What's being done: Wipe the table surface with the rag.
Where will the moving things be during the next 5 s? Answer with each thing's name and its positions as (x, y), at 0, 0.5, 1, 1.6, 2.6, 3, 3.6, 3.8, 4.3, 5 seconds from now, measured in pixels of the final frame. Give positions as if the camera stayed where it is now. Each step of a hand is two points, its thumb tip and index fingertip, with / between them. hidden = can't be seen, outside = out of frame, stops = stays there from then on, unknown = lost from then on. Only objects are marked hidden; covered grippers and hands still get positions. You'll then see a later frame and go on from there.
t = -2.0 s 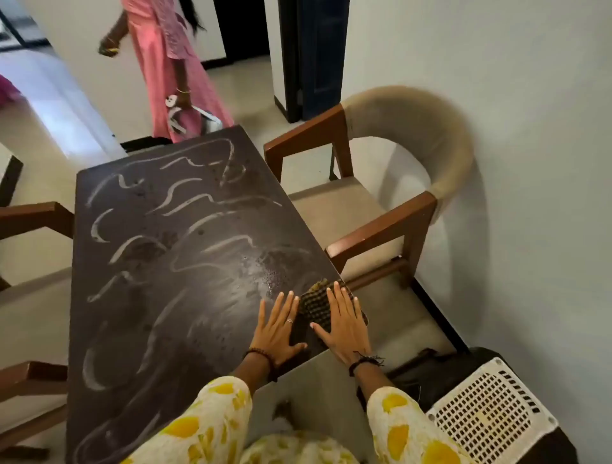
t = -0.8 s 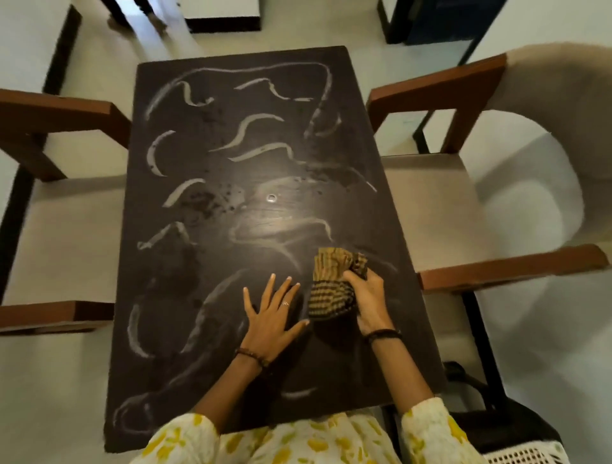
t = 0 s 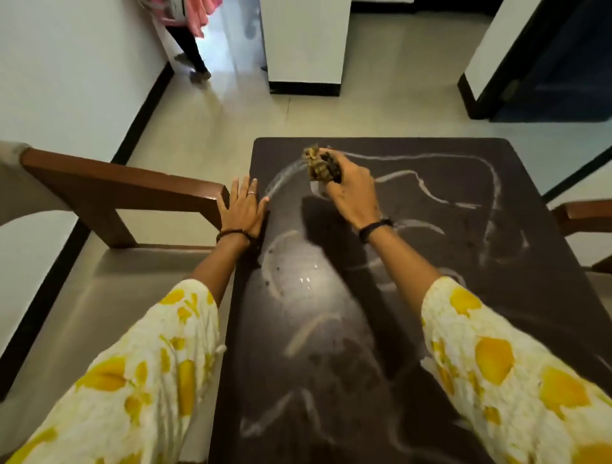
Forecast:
brown and yellow checkered rag: (322, 166) (271, 155) (295, 151) (320, 154) (385, 160) (466, 156) (456, 150) (501, 148) (502, 156) (494, 166)
left hand: (265, 197)/(253, 178) (265, 196)/(249, 175) (266, 195)/(250, 175) (267, 195)/(260, 178) (337, 193)/(327, 171) (382, 195)/(366, 175) (382, 197)/(371, 177) (382, 197)/(371, 177) (383, 198)/(372, 178) (361, 199)/(342, 186)
right hand: (325, 181)/(323, 150) (260, 154)/(268, 132) (291, 148)/(287, 129) (313, 153)/(317, 134) (375, 160)/(383, 142) (459, 156)/(469, 141) (453, 150)/(458, 134) (495, 149)/(504, 136) (495, 156)/(503, 141) (488, 167)/(493, 151)

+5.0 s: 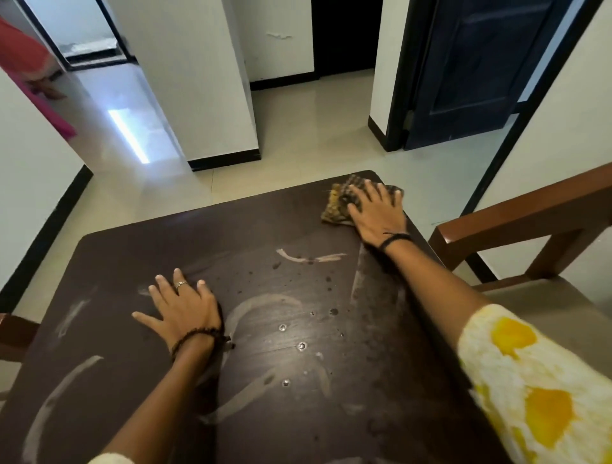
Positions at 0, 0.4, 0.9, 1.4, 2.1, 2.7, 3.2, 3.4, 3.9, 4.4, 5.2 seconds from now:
brown and yellow checkered rag: (358, 200) (256, 234) (295, 205) (96, 246) (68, 295) (237, 259) (138, 301) (236, 265) (128, 308) (325, 247) (387, 242)
left hand: (199, 282)/(176, 270) (188, 282)/(179, 269) (94, 345)/(83, 315) (69, 345)/(41, 315) outside (36, 366)/(29, 339) (50, 353)/(36, 329) (75, 341)/(51, 320) (74, 341)/(54, 317) (174, 333)/(159, 291) (284, 334)/(274, 298)
right hand: (350, 203)/(354, 184) (220, 251)/(249, 219) (279, 213)/(298, 193) (67, 261)/(88, 230) (43, 316)/(53, 280) (221, 263)/(228, 237) (104, 321)/(113, 280) (210, 276)/(223, 238) (74, 337)/(90, 293) (298, 253)/(308, 223) (357, 250)/(362, 218)

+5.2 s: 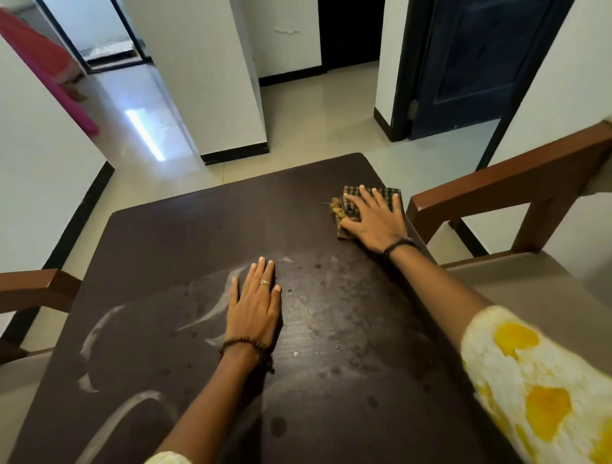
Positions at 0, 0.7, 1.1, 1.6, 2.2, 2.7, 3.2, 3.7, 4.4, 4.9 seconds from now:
brown and yellow checkered rag: (367, 211) (383, 231) (379, 215) (379, 216) (169, 256) (93, 319) (107, 320) (109, 314) (129, 326) (327, 260)
left hand: (275, 281)/(267, 254) (277, 282)/(268, 255) (275, 280)/(267, 254) (272, 279)/(265, 252) (64, 366)/(37, 351) (59, 364)/(54, 358) (62, 366)/(54, 356) (67, 367)/(44, 340) (62, 362)/(39, 330) (201, 354)/(181, 323)
right hand: (340, 218)/(347, 192) (357, 241)/(361, 208) (349, 222)/(357, 194) (347, 219)/(364, 194) (131, 269)/(148, 237) (53, 341)/(62, 302) (71, 344)/(75, 305) (80, 341)/(76, 305) (89, 358)/(91, 316) (304, 272)/(310, 239)

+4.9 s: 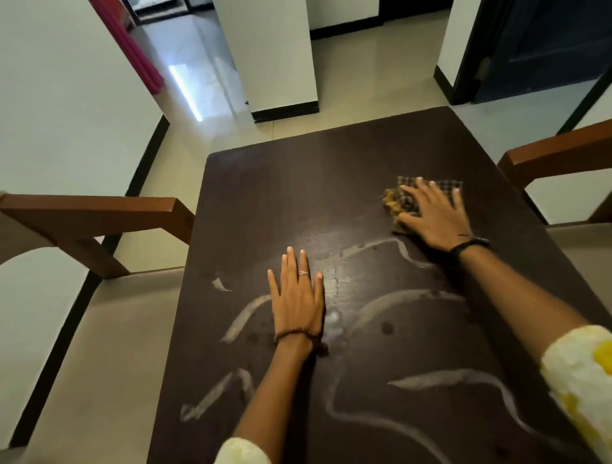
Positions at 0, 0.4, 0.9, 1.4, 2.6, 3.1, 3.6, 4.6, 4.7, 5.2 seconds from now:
brown and yellow checkered rag: (423, 203) (342, 227) (486, 197) (424, 235) (506, 203) (345, 221) (353, 230) (206, 262) (203, 256) (280, 273)
left hand: (315, 270)/(296, 244) (310, 270)/(289, 240) (329, 272)/(324, 247) (385, 277)/(372, 250) (382, 276)/(368, 249) (260, 309)/(247, 281) (213, 333)/(193, 309) (197, 330)/(160, 306) (205, 344)/(160, 306) (205, 347)/(164, 303)
right hand: (399, 213)/(405, 184) (313, 242)/(312, 211) (458, 203)/(463, 181) (403, 250)/(401, 218) (475, 213)/(495, 181) (316, 234)/(326, 203) (328, 240)/(337, 207) (177, 285)/(180, 253) (176, 279)/(177, 246) (260, 295)/(261, 255)

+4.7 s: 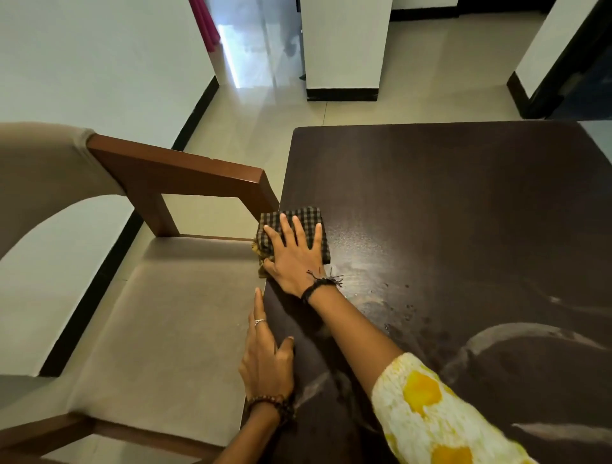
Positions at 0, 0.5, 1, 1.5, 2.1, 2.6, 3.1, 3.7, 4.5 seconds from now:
brown and yellow checkered rag: (292, 239) (389, 277) (340, 274) (443, 281) (610, 290) (561, 319) outside outside (597, 353)
left hand: (290, 333)/(255, 286) (290, 336)/(259, 283) (315, 324)/(293, 281) (317, 325)/(307, 286) (472, 347)/(466, 311) (486, 353)/(475, 317) (488, 351)/(475, 316) (480, 353)/(473, 318) (479, 352)/(476, 316)
right hand: (263, 257)/(266, 223) (366, 297)/(364, 252) (313, 300)/(308, 260) (402, 288)/(412, 248) (575, 294)/(581, 255) (530, 336)/(523, 288) outside outside (551, 370)/(556, 312)

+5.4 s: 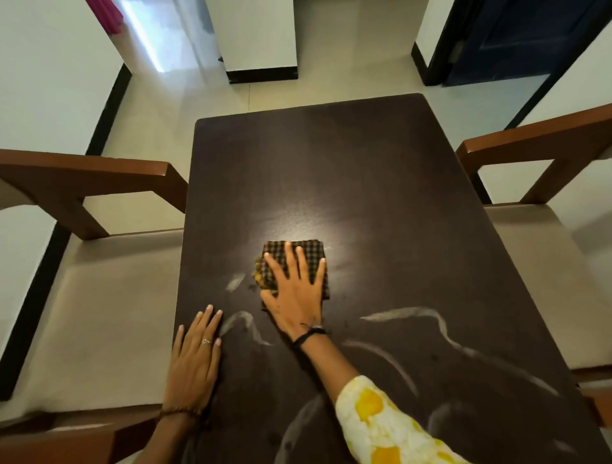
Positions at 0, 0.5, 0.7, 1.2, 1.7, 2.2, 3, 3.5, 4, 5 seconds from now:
brown and yellow checkered rag: (292, 272) (357, 275) (285, 272) (207, 286) (206, 257) (300, 267) (326, 246) (328, 291) (479, 248) (506, 341)
left hand: (219, 339)/(218, 311) (200, 335)/(181, 312) (194, 335)/(175, 308) (178, 342)/(171, 322) (174, 344)/(165, 319) (191, 338)/(185, 308) (194, 336)/(192, 306) (237, 331)/(222, 300) (378, 339)/(359, 306) (382, 337)/(362, 306)
right hand: (263, 290)/(268, 253) (326, 289)/(341, 254) (255, 292)/(263, 255) (180, 319)/(174, 285) (179, 283)/(173, 257) (281, 288)/(280, 255) (298, 258)/(311, 227) (299, 307)/(305, 270) (447, 259)/(461, 231) (476, 361)/(483, 320)

